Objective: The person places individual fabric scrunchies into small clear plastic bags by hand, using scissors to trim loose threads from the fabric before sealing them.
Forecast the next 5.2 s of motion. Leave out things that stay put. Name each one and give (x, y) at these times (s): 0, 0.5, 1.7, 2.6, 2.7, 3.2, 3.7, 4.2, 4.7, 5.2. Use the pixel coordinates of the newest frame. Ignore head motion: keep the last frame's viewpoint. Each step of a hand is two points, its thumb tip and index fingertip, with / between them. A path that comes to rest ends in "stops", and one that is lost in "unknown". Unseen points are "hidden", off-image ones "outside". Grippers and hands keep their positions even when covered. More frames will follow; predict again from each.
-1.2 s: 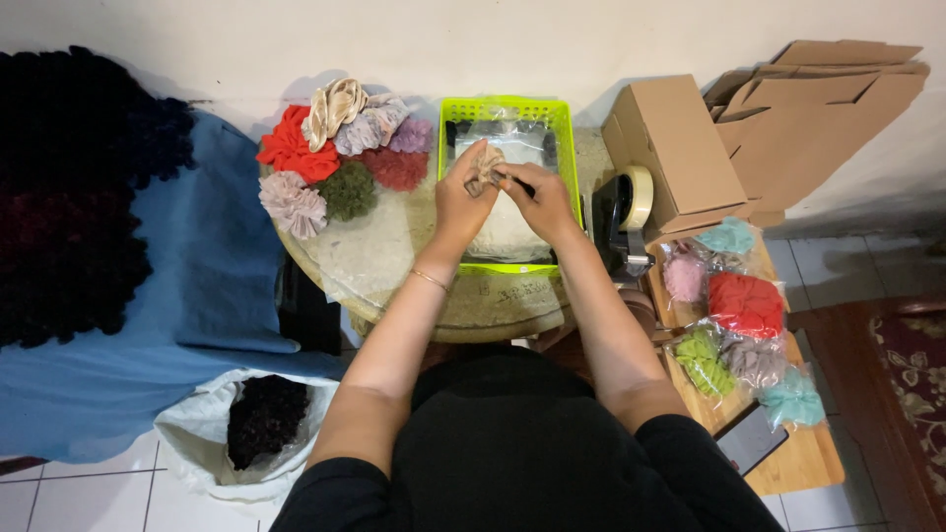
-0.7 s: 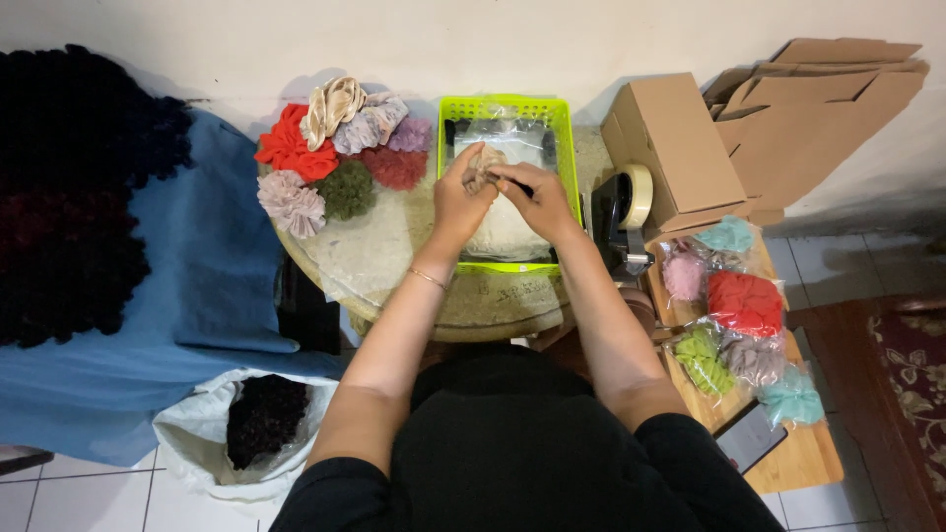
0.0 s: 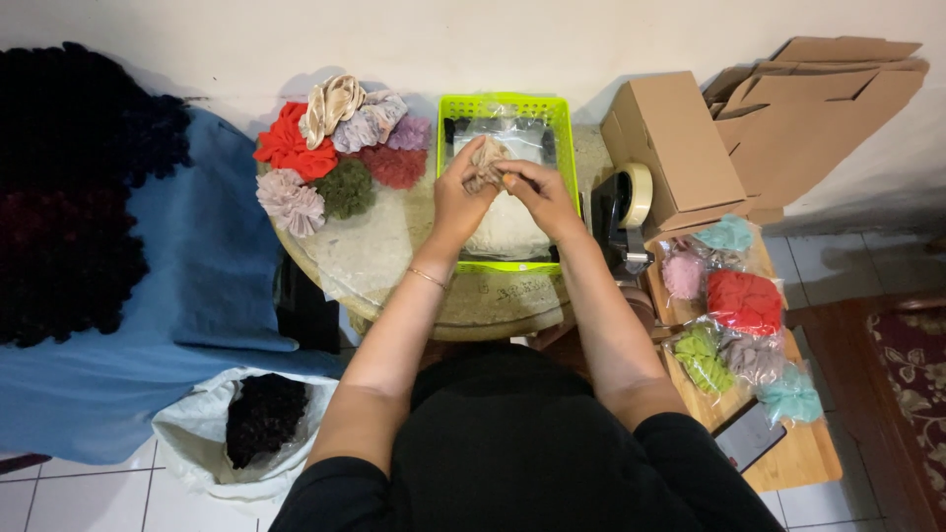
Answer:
left hand: (495, 186)/(489, 134) (488, 178)/(483, 129) (484, 171)/(485, 134) (484, 170)/(485, 135) (487, 169)/(484, 132) (494, 180)/(483, 136) (487, 175)/(480, 131) (484, 173)/(479, 121) (493, 188)/(488, 132) (498, 189)/(490, 133)

